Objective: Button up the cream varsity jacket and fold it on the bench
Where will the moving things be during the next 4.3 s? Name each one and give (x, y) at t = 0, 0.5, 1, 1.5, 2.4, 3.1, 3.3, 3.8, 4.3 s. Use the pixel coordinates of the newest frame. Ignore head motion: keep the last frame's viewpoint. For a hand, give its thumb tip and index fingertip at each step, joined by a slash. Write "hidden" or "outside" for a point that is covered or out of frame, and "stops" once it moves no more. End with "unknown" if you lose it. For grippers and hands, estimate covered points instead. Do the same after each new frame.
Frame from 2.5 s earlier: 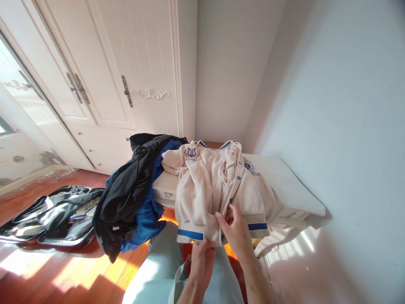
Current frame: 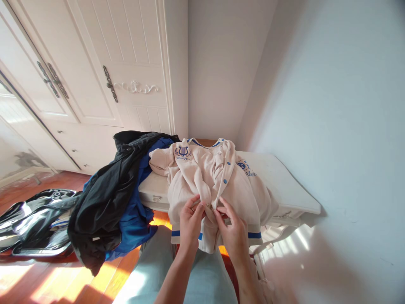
left hand: (206, 200)/(202, 195) (203, 208)/(198, 207) (206, 208)/(200, 206) (204, 209)/(200, 206) (213, 210)/(208, 213) (189, 204)/(188, 202) (186, 199)/(183, 192) (177, 204)/(168, 193) (175, 213)/(170, 205)
right hand: (217, 209)/(218, 197) (215, 212)/(219, 201) (215, 214)/(219, 202) (215, 215)/(217, 202) (218, 216)/(216, 203) (224, 216)/(226, 206) (223, 222)/(223, 212) (212, 233)/(212, 232) (207, 238)/(208, 224)

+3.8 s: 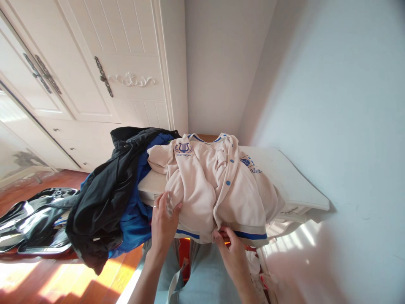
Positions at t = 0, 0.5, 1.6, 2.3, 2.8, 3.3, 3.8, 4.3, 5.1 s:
cream varsity jacket with blue trim: (215, 186) (214, 186) (213, 190) (213, 193) (213, 194) (216, 188) (219, 184) (219, 179) (215, 179)
left hand: (178, 203)/(169, 191) (177, 212)/(172, 205) (197, 255)/(194, 248) (154, 246)/(165, 241) (153, 261)/(152, 253) (177, 231)/(177, 240) (207, 182)/(204, 177) (204, 177)/(198, 172) (198, 182)/(205, 176)
right hand: (216, 232)/(216, 230) (211, 237)/(212, 223) unknown

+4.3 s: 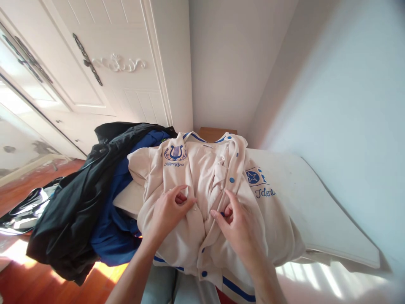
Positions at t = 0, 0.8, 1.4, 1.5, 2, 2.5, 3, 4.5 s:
cream varsity jacket with blue trim: (212, 203) (205, 206) (196, 213) (196, 214) (196, 215) (198, 214) (198, 212) (199, 211)
left hand: (192, 199)/(187, 188) (183, 208)/(193, 197) (187, 212)/(197, 214) (188, 214)/(198, 214) (188, 214)/(192, 215) (192, 214)/(194, 215) (192, 211)/(192, 215) (190, 188)/(183, 192)
right hand: (215, 210)/(224, 191) (215, 215)/(227, 192) (203, 216)/(214, 195) (203, 216)/(215, 195) (199, 213)/(212, 194) stops

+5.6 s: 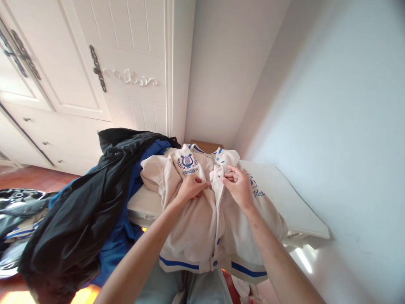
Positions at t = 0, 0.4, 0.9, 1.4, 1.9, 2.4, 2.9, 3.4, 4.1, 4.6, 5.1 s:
left hand: (211, 183)/(202, 186) (207, 182)/(202, 183) (206, 179)/(203, 182) (207, 180)/(202, 186) (205, 181)/(197, 188) (208, 181)/(199, 189) (205, 182)/(199, 189) (203, 184)/(200, 191) (209, 185)/(202, 193) (212, 194)/(201, 203) (216, 176)/(207, 167)
right hand: (220, 177)/(225, 166) (208, 178)/(211, 169) (214, 178)/(217, 174) (213, 179)/(216, 175) (212, 180)/(215, 175) (212, 180)/(213, 173) (211, 181)/(211, 174) (208, 186)/(208, 179) (218, 179)/(219, 174) (215, 181)/(217, 175) (227, 187)/(227, 175)

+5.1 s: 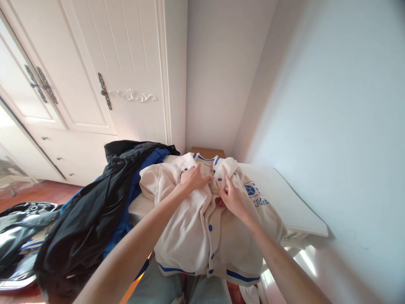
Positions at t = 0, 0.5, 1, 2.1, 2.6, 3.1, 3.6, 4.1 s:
left hand: (210, 178)/(202, 171) (195, 177)/(191, 170) (192, 181)/(190, 172) (199, 163)/(199, 161) (188, 164)/(187, 159) (200, 160)/(198, 156) (131, 181)/(131, 173) (140, 166)/(136, 171)
right hand: (221, 188)/(221, 177) (217, 183)/(218, 180) (214, 170)/(213, 166) (213, 164)/(209, 155) (215, 166)/(212, 166) (220, 164)/(218, 155) (267, 199)/(270, 191) (274, 198)/(280, 200)

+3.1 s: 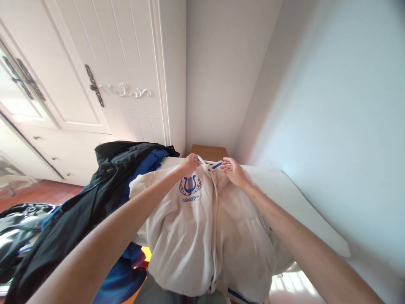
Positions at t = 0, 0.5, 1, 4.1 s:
cream varsity jacket with blue trim: (213, 226) (214, 226) (212, 227) (200, 215)
left hand: (202, 164)/(199, 160) (123, 193)/(123, 181) (130, 177)/(127, 183) (98, 117)/(107, 118)
right hand: (224, 169)/(221, 159) (278, 211)/(280, 200) (288, 212)/(295, 214) (260, 204)/(260, 197)

